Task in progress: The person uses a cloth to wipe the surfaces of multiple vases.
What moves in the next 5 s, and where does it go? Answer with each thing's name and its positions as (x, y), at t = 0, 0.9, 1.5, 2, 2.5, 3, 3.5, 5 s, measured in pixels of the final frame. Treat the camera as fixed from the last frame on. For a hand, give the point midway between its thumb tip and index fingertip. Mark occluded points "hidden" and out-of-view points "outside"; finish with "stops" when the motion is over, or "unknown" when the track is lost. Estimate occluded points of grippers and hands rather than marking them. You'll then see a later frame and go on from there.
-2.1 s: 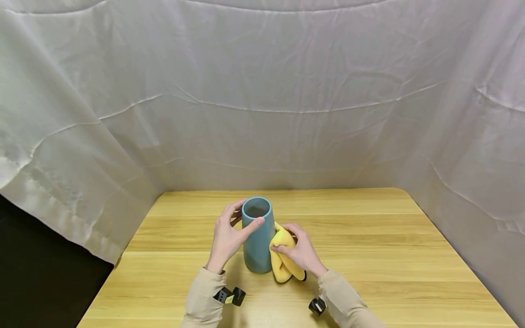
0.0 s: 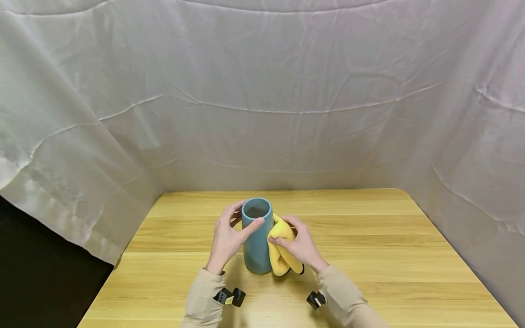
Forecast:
yellow cloth: (283, 247) (284, 251) (284, 251) (282, 234) (283, 243) (285, 254) (282, 236) (283, 245)
right hand: (274, 229) (274, 234) (274, 234) (272, 218) (273, 226) (275, 238) (273, 221) (274, 228)

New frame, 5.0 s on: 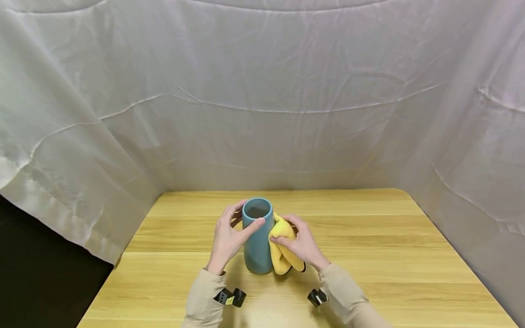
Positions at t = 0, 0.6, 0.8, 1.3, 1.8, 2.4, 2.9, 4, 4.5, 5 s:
yellow cloth: (284, 245) (282, 232) (283, 241) (285, 254) (284, 254) (284, 254) (284, 254) (281, 235) (283, 252) (283, 253)
right hand: (274, 228) (272, 216) (273, 224) (275, 237) (274, 237) (274, 236) (274, 237) (271, 218) (274, 235) (274, 235)

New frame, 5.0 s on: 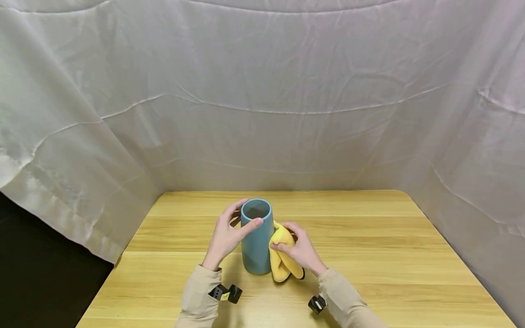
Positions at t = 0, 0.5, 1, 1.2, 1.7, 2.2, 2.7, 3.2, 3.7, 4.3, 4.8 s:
yellow cloth: (284, 253) (281, 234) (283, 244) (284, 254) (284, 253) (282, 234) (283, 243) (285, 254) (282, 239) (283, 237) (285, 254)
right hand: (274, 235) (272, 217) (273, 227) (274, 237) (274, 236) (272, 217) (273, 227) (274, 237) (273, 222) (272, 221) (275, 236)

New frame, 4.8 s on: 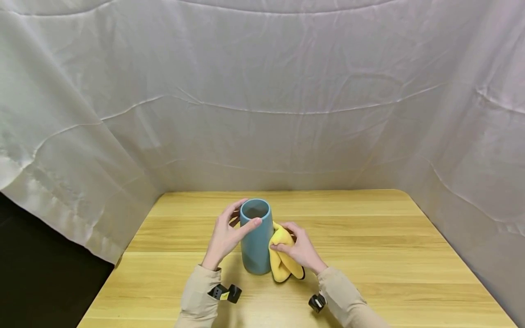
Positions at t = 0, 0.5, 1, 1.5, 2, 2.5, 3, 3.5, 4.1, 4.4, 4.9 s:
yellow cloth: (284, 253) (282, 248) (281, 234) (283, 253) (284, 252) (281, 233) (282, 242) (284, 254) (281, 237) (282, 235) (283, 252)
right hand: (274, 236) (273, 230) (271, 217) (274, 235) (274, 234) (270, 215) (272, 226) (274, 237) (271, 221) (271, 218) (274, 235)

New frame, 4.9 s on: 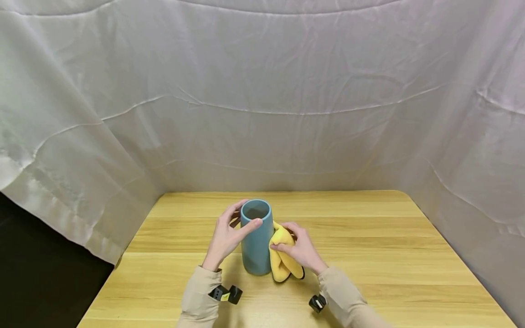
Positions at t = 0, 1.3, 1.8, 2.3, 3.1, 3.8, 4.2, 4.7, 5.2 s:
yellow cloth: (284, 252) (282, 238) (284, 253) (285, 252) (284, 253) (284, 253) (284, 253) (282, 237) (281, 235)
right hand: (274, 235) (272, 221) (274, 236) (274, 236) (273, 237) (274, 236) (274, 236) (272, 221) (271, 218)

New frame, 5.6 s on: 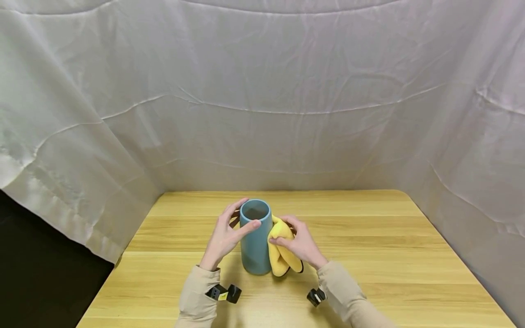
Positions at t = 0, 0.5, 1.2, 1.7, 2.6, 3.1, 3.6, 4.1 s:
yellow cloth: (282, 247) (283, 253) (281, 234) (282, 238) (283, 249) (281, 234) (282, 243) (284, 254)
right hand: (272, 230) (274, 237) (271, 218) (272, 222) (273, 232) (271, 218) (272, 227) (273, 237)

